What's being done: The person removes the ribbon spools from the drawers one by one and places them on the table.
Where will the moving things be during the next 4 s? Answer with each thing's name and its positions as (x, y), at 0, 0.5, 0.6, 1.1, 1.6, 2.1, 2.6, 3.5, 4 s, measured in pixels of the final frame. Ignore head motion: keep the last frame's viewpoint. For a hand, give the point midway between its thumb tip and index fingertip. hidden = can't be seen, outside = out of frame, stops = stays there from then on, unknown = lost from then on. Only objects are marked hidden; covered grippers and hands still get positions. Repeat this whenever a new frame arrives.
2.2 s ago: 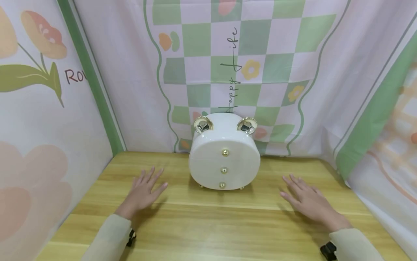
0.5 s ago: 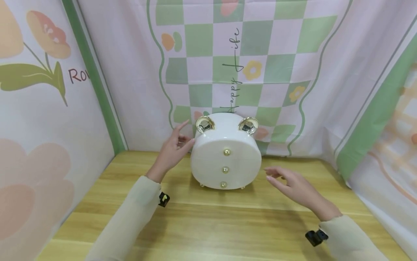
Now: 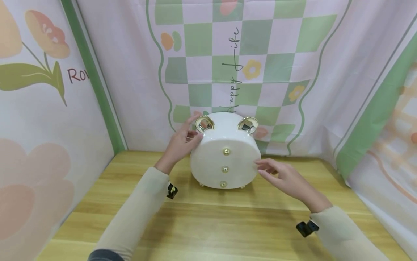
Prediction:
white arched drawer with gold knob: (226, 150) (226, 150) (226, 150) (226, 150) (226, 150) (225, 151) (226, 158) (227, 173) (228, 179)
right hand: (266, 168) (257, 162) (255, 161) (242, 156) (233, 153) (233, 152) (234, 161) (235, 178) (235, 184)

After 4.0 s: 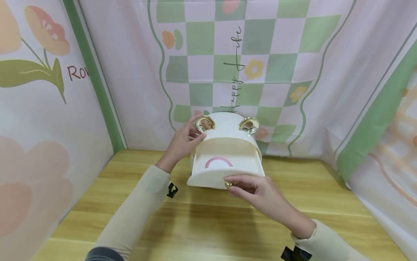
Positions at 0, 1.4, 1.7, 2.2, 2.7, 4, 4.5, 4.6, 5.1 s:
pink ribbon spool: (219, 165) (219, 165) (219, 165) (219, 165) (220, 165) (249, 155) (278, 157) (282, 157) (284, 166)
right hand: (236, 185) (250, 157) (241, 158) (229, 161) (228, 166) (257, 156) (286, 157) (290, 157) (291, 166)

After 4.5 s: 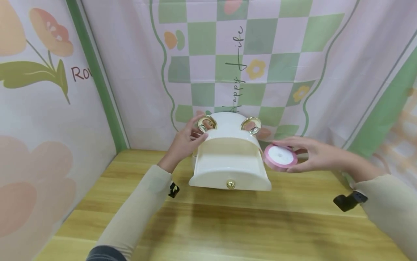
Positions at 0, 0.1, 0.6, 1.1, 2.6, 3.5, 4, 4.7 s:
pink ribbon spool: (280, 157) (284, 157) (286, 166) (280, 179) (278, 186) stops
right hand: (288, 157) (293, 157) (294, 167) (289, 177) (291, 176) (292, 164) (285, 166) (268, 172)

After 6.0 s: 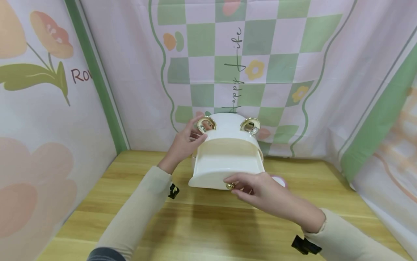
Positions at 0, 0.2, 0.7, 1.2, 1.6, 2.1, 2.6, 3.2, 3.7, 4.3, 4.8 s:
white arched drawer with gold knob: (229, 181) (229, 181) (229, 174) (228, 164) (227, 156) (227, 151) stops
right hand: (237, 188) (238, 186) (237, 179) (235, 170) (234, 160) (234, 154) (236, 156) (238, 168) (235, 172) (233, 172) (233, 176)

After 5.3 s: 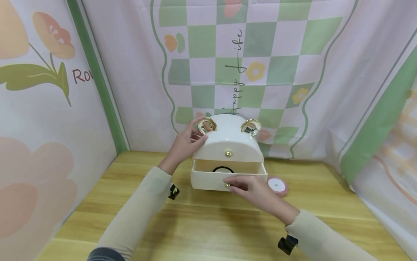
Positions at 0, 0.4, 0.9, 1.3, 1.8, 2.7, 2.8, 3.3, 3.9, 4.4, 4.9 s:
white rectangular drawer with gold knob: (227, 183) (228, 190) (228, 200) (228, 205) stops
dark green ribbon spool: (223, 171) (223, 171) (223, 171) (223, 171) (223, 171) (223, 171) (223, 171) (223, 171) (225, 193) (228, 189) (243, 179)
right hand: (234, 186) (234, 193) (235, 203) (235, 210) (237, 212) (242, 185) (239, 184) (230, 190) (230, 192) (234, 191) (248, 180)

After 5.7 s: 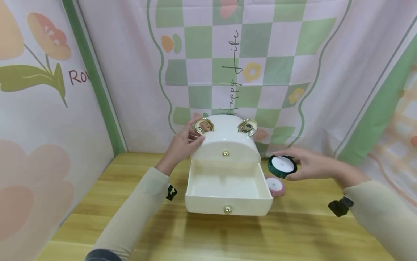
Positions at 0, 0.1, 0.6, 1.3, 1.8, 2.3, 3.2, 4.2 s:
dark green ribbon spool: (282, 166) (285, 166) (293, 176) (297, 185) (296, 187) (297, 187) (297, 187) hidden
right hand: (287, 167) (290, 167) (299, 175) (304, 184) (303, 186) (302, 180) (293, 174) (257, 190)

